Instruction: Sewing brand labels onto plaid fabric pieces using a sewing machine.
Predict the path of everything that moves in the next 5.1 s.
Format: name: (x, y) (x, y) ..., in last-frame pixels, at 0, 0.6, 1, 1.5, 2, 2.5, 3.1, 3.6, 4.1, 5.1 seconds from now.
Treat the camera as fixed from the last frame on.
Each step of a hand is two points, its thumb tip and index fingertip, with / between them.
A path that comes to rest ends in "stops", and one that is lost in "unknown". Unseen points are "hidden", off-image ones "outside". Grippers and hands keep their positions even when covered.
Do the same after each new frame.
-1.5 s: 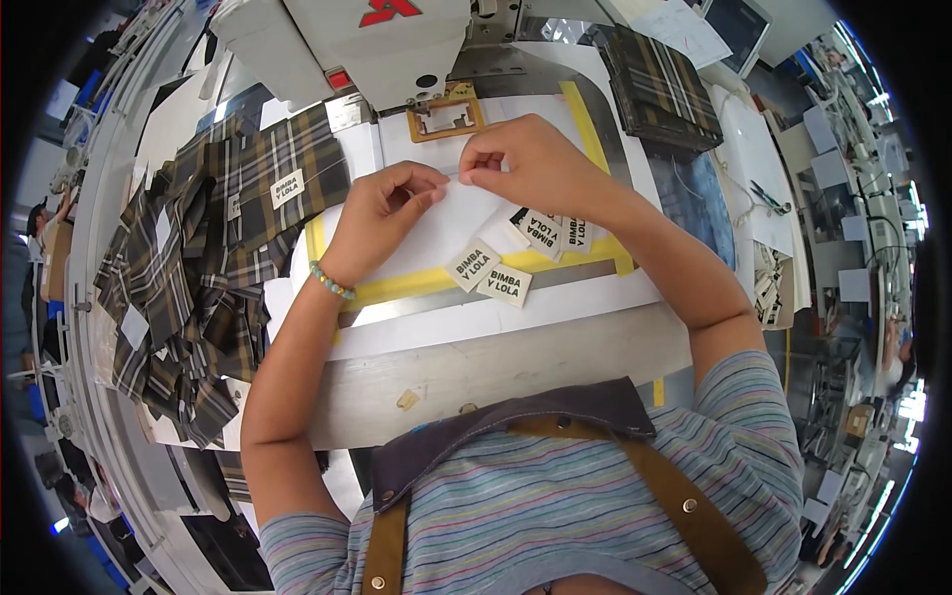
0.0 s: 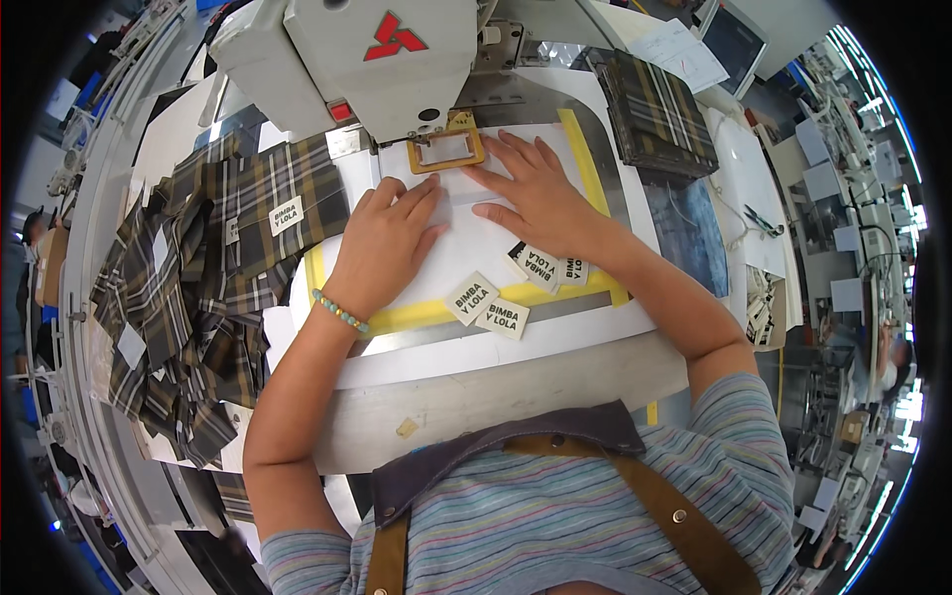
plaid fabric piece: (657, 110) (657, 110) (657, 110) (657, 110) (652, 102) (664, 87) (543, 133) (506, 143) (442, 161) (444, 161)
left hand: (437, 231)/(439, 189) (464, 237)/(449, 175) (466, 238)/(448, 174) (456, 239)/(440, 172) (464, 249)/(459, 218) (468, 249)/(471, 225) (485, 208)/(502, 185) (449, 215)/(462, 197) (390, 231)/(398, 203) (389, 249)/(397, 206)
right hand: (480, 212)/(470, 171) (476, 213)/(470, 169) (476, 213)/(468, 169) (589, 123)/(587, 107) (668, 127)/(667, 122) (677, 89)/(679, 83) (528, 194)/(522, 183) (565, 184)/(559, 178) (520, 195)/(510, 170) (519, 227)/(505, 181)

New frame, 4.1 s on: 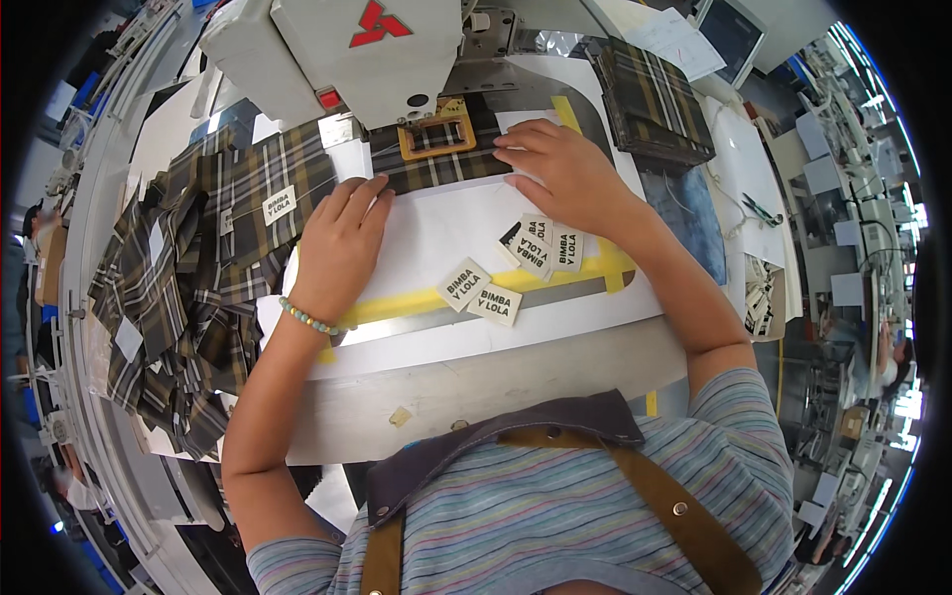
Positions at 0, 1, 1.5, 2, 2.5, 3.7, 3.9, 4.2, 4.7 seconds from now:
Bimba y Lola label: (559, 207) (559, 207) (559, 207) (559, 207) (562, 206) (489, 195) (477, 193) (478, 162) (443, 145)
left hand: (382, 219)/(391, 191) (382, 237)/(389, 194) (383, 240)/(391, 200) (374, 238)/(384, 200) (413, 267)/(416, 217) (479, 206)/(475, 204) (463, 200)/(462, 205) (424, 181)/(421, 174) (427, 197)/(430, 159)
right hand: (513, 182)/(504, 157) (513, 214)/(499, 168) (519, 213)/(503, 171) (567, 165)/(554, 124) (566, 232)/(556, 190) (502, 183)/(497, 172) (497, 184)/(494, 177) (492, 155)/(491, 155) (454, 132)/(457, 130)

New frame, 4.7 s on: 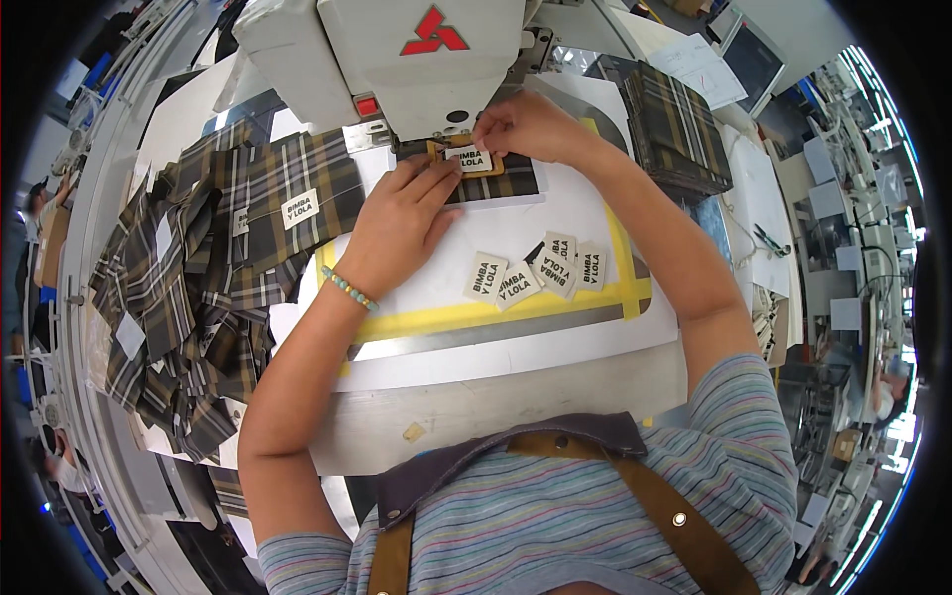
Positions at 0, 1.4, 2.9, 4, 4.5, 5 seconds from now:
left hand: (451, 212)/(456, 174) (468, 210)/(472, 163) (467, 191)/(480, 154) (469, 203)/(475, 169) (449, 209)/(452, 172) (441, 198)/(445, 169)
right hand: (479, 146)/(482, 145) (513, 178)/(497, 164) (500, 199)/(487, 176) (499, 198)/(491, 173) (496, 188)/(492, 164) (488, 188)/(486, 164)

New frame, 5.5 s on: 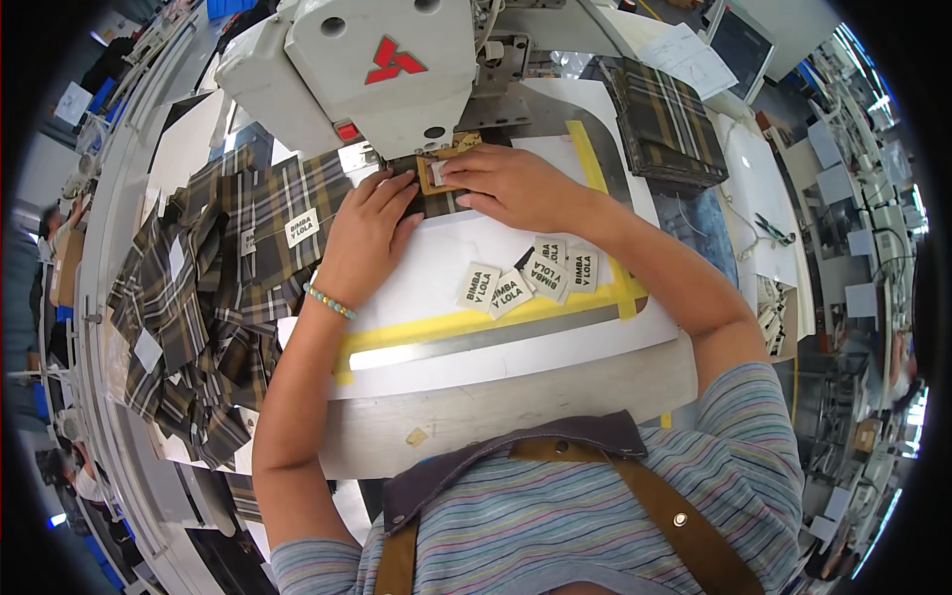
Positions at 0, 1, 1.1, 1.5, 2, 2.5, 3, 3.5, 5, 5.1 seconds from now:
Bimba y Lola label: (443, 173) (443, 172) (441, 171) (442, 161) (450, 162) (450, 162) (433, 172) (428, 173) (422, 163) (422, 163)
left hand: (412, 217)/(414, 186) (418, 228)/(418, 192) (417, 229)/(417, 192) (412, 217)/(414, 178) (389, 225)/(390, 188) (424, 232)/(435, 199) (417, 213)/(428, 179) (412, 214)/(433, 184) (357, 218)/(358, 186) (368, 215)/(368, 184)
right hand: (463, 202)/(448, 183) (463, 201)/(449, 185) (463, 200)/(449, 185) (463, 183)/(445, 171) (503, 153)/(476, 136) (487, 186)/(463, 170) (516, 168)/(497, 148) (521, 167)/(505, 153) (493, 202)/(477, 175) (495, 201)/(490, 177)

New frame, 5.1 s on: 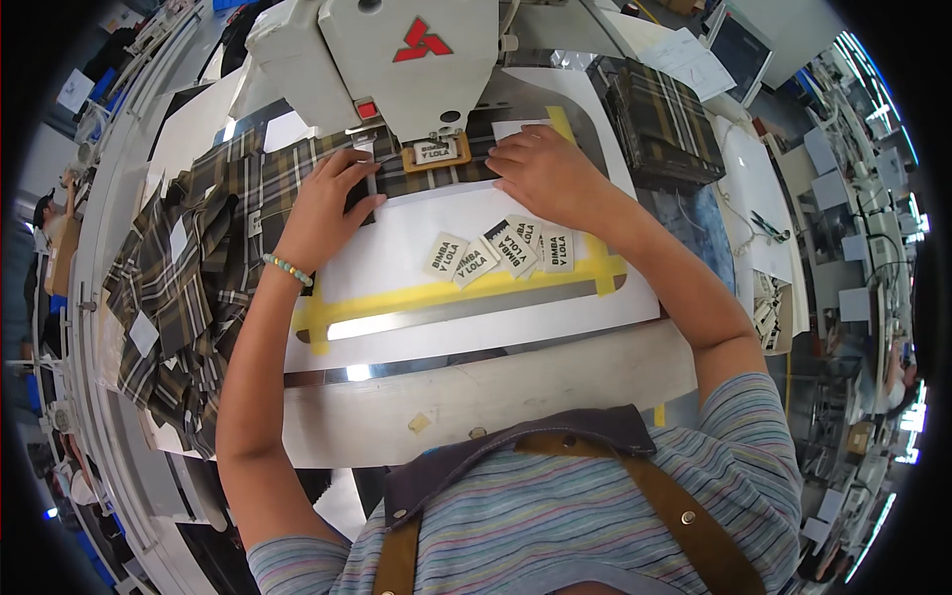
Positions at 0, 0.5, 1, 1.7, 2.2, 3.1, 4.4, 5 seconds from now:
plaid fabric piece: (433, 161) (451, 168) (451, 169) (423, 188) (312, 180) (316, 190) stops
Bimba y Lola label: (434, 150) (434, 150) (434, 150) (431, 201) (312, 189) (315, 198) stops
left hand: (375, 200)/(375, 170) (404, 203)/(400, 169) (411, 177)/(400, 170) (380, 225)/(372, 217) (272, 205)/(269, 189) (433, 228)/(434, 208) (466, 239)/(464, 189) (457, 231)/(454, 182)
right hand: (501, 190)/(495, 167) (493, 195)/(498, 191) (490, 196)/(494, 186) (483, 238)/(485, 233) (519, 211)/(520, 206) (467, 218)/(466, 215) (509, 150)/(507, 141) (494, 215)/(484, 173)

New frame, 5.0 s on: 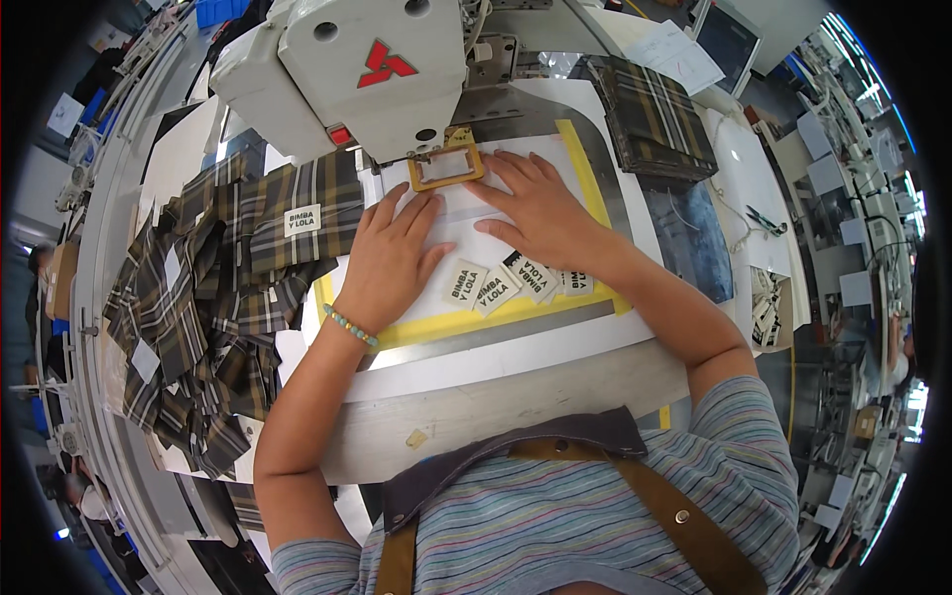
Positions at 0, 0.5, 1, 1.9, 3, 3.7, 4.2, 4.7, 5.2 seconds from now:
plaid fabric piece: (659, 115) (659, 115) (651, 108) (618, 101) (444, 179) stops
left hand: (445, 247)/(439, 197) (463, 247)/(450, 185) (452, 255)/(442, 201) (480, 256)/(497, 224) (389, 247)/(395, 218) (405, 267)/(403, 220) (400, 266)/(399, 226) stops
right hand: (482, 228)/(470, 185) (483, 226)/(473, 185) (653, 137)/(651, 123) (599, 134)/(599, 125) (523, 214)/(514, 183) (513, 235)/(507, 182) (525, 235)/(516, 190) (522, 241)/(506, 195) (523, 246)/(512, 198)

